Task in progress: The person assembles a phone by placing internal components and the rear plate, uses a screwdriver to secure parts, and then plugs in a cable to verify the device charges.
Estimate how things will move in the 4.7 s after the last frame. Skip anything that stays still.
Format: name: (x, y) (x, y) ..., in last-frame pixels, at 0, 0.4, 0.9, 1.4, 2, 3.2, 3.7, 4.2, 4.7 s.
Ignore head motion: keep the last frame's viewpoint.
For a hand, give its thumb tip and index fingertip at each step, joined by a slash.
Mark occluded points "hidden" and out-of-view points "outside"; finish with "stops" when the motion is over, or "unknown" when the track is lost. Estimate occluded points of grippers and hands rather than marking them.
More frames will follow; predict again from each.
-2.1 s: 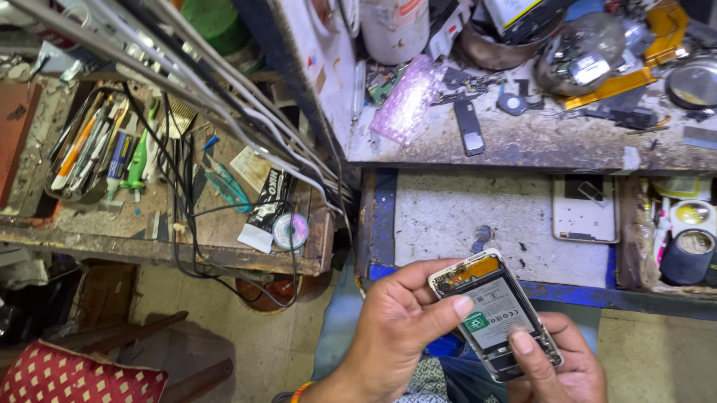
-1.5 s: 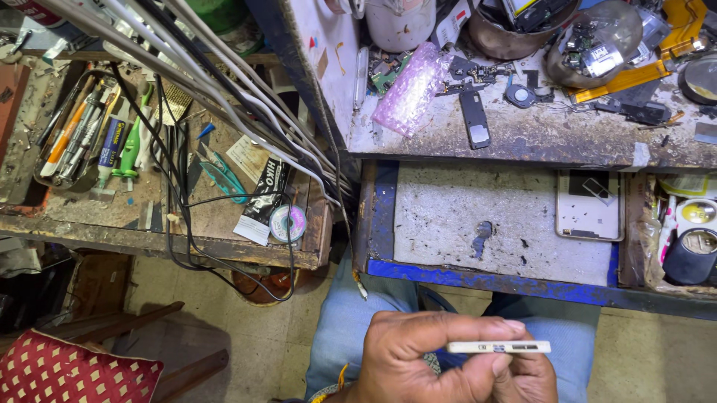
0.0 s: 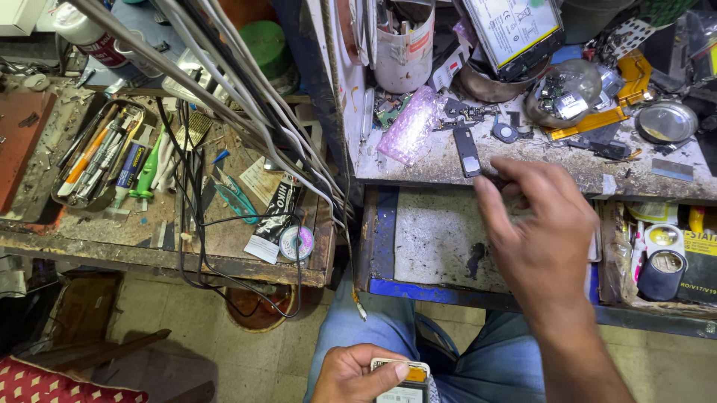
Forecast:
white smartphone: (401, 383) (406, 383) (430, 371) (462, 361) (458, 372) (481, 394) (462, 393) (440, 375) (442, 387)
black speaker cover plate: (466, 151) (467, 151) (516, 248) (496, 311) (473, 327) (487, 375) (471, 361) (447, 350) (444, 363)
left hand: (399, 369)/(405, 367) (406, 368)/(412, 363) (426, 349)/(437, 318) (462, 328)/(474, 291) (464, 347)/(477, 314) (474, 377)/(487, 354) (463, 358)/(474, 345) (456, 352)/(454, 339) (458, 372)/(467, 348)
right hand: (481, 184)/(496, 163) (473, 170)/(494, 162) (559, 255)/(532, 273) (515, 337)/(525, 303) (496, 344)/(507, 312) (520, 397)/(519, 373) (496, 385)/(498, 364) (467, 363)/(472, 350) (472, 373)/(473, 363)

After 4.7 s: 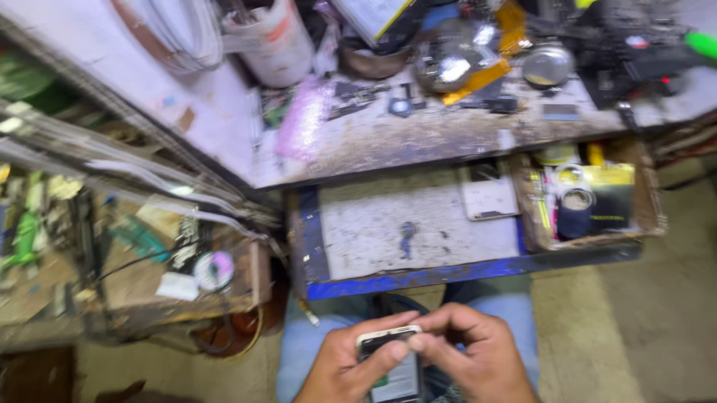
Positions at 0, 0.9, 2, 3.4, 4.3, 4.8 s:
white smartphone: (391, 365) (377, 303) (376, 309) (381, 298) (390, 302) (398, 296)
black speaker cover plate: (387, 343) (362, 262) (361, 260) (370, 249) (375, 250) (387, 248)
gold screwdriver: hidden hidden hidden hidden (636, 210) (535, 207)
yellow-green screwdriver: hidden hidden (630, 201) (541, 186) stops
left hand: (399, 349)/(408, 321) (371, 259)/(387, 247) (367, 257)/(387, 248) (378, 245)/(395, 239) (388, 249)/(401, 241) (399, 245)/(412, 238)
right hand: (419, 342)/(420, 332) (560, 215)/(578, 215) (659, 206)/(653, 203) (543, 210)/(559, 213) (635, 213)/(656, 207) (532, 205)/(559, 203)

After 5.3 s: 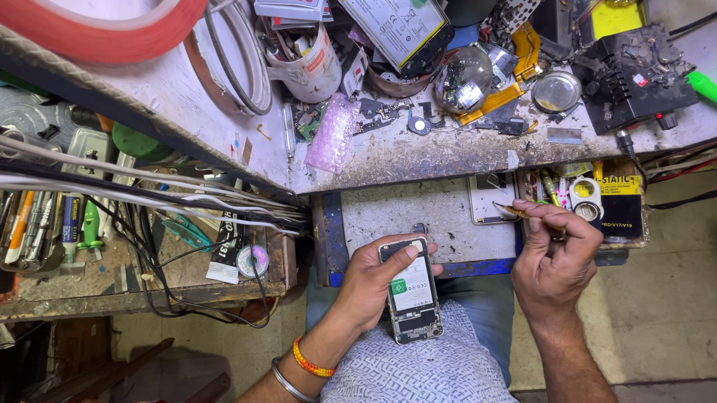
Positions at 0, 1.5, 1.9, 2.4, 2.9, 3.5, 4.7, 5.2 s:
white smartphone: (410, 290) (405, 288) (407, 292) (407, 291) (409, 295) (409, 292) (330, 361) (336, 358)
black speaker cover plate: (400, 249) (398, 252) (400, 254) (398, 255) (399, 256) (397, 253) (284, 376) (314, 333)
gold screwdriver: (527, 216) (440, 254) (434, 257) (433, 248) (425, 245) hidden (573, 213) (567, 214)
left hand: (412, 249)/(424, 239) (410, 255)/(421, 241) (413, 255)/(421, 244) (411, 251)/(419, 244) (414, 252)/(419, 244) (411, 249)/(417, 243) (299, 388)/(309, 360) (358, 391)/(375, 351)
right hand: (532, 217)/(552, 219) (444, 265)/(464, 258) (433, 264)/(446, 257) (434, 258)/(453, 250) (444, 265)/(434, 247) (438, 266)/(423, 243) (483, 217)/(489, 200) (300, 326)/(309, 315)

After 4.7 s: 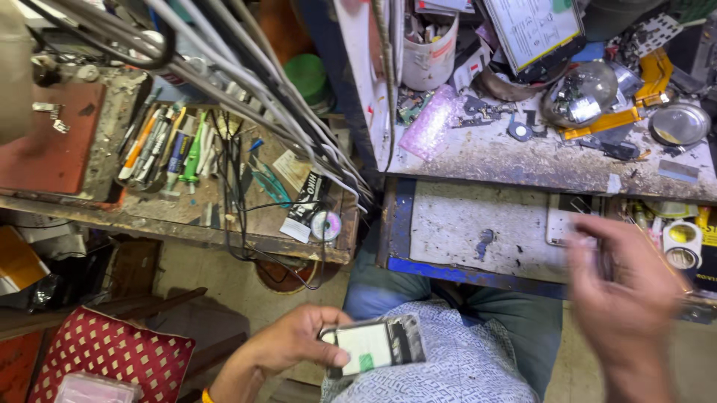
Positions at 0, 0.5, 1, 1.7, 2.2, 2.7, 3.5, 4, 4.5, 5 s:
white smartphone: (375, 345) (405, 337) (474, 213) (503, 251) (513, 262) (516, 267) (491, 266) (519, 254) (495, 233) (489, 224)
black speaker cover plate: (329, 345) (386, 308) (470, 184) (525, 286) (540, 302) (550, 312) (533, 316) hidden hidden hidden
charging cable with orange-wrapped plug: hidden hidden (489, 329) (391, 252) (458, 182) (573, 317) (479, 213) (378, 255) (461, 293) (454, 290)
left hand: (343, 360)/(354, 338) (420, 372)/(442, 340) (487, 251)/(500, 205) (478, 227)/(513, 226) (499, 249)/(520, 235) (518, 272)/(524, 237) (533, 290)/(505, 242) (541, 308)/(498, 238) (480, 261)/(484, 228) (473, 253)/(476, 220)
right hand: (575, 242)/(585, 227) (365, 300)/(373, 293) (539, 345)/(538, 327) (537, 319)/(560, 301) (539, 320)/(576, 320) (546, 323)/(584, 326) (528, 315)/(555, 313) (475, 323)/(477, 308) (493, 285)/(489, 259) (513, 266)/(499, 249)

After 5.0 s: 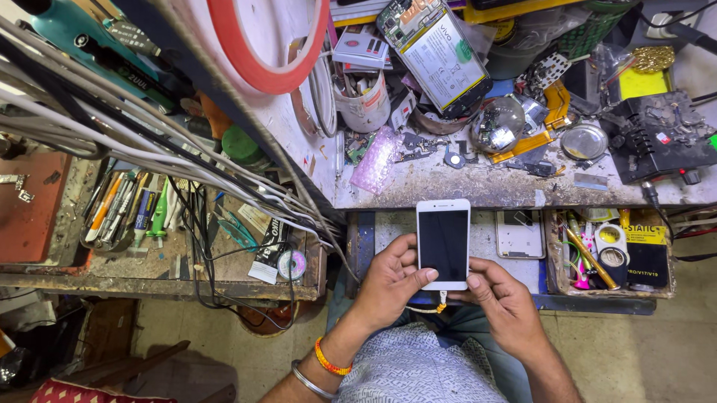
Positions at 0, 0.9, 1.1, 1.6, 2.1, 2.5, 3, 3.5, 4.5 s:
white smartphone: (444, 244) (440, 245) (439, 245) (447, 283) (466, 278) (474, 249) (448, 235) (451, 221) (451, 221)
charging cable with orange-wrapped plug: (421, 310) (420, 322) (418, 320) (393, 352) (342, 306) (313, 280) (329, 247) (348, 237) (348, 237)
left hand: (433, 273)/(432, 241) (433, 274)/(434, 242) (431, 274)/(430, 243) (430, 308)/(440, 276) (456, 324)/(445, 252) (450, 288)/(464, 222) (433, 261)/(438, 214) (433, 290)/(435, 262) (269, 279)/(252, 273)
right hand: (473, 280)/(460, 265) (523, 235)/(503, 285) (522, 235)/(503, 285) (491, 279)/(471, 271) (480, 292)/(470, 285) (501, 294)/(489, 283) (485, 288)/(483, 276) (478, 286)/(476, 274) (496, 256)/(492, 251)

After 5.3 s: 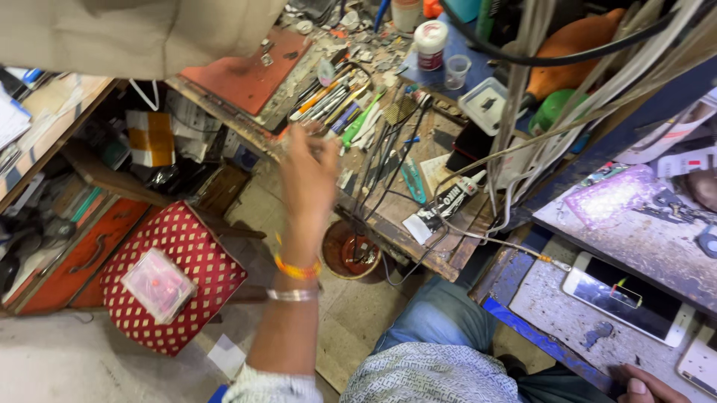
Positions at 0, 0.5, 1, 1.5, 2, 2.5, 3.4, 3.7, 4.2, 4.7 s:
small round wire spool: (325, 73) (340, 79) stops
black and white glue tube: (440, 208) (455, 201) (340, 166) (616, 384) outside outside outside stops
left hand: (336, 140)/(320, 133) (452, 229)/(439, 202) (328, 161)/(316, 157) (618, 365)/(633, 358) (597, 363)/(598, 373) (626, 368)/(631, 357) (617, 341)/(627, 324) (611, 337)/(622, 317) (609, 332)/(619, 317) (602, 328)/(618, 314)
right hand: (629, 364)/(624, 358) (633, 380)/(629, 374) (647, 392)/(645, 376) outside/(675, 386) outside outside outside outside outside outside

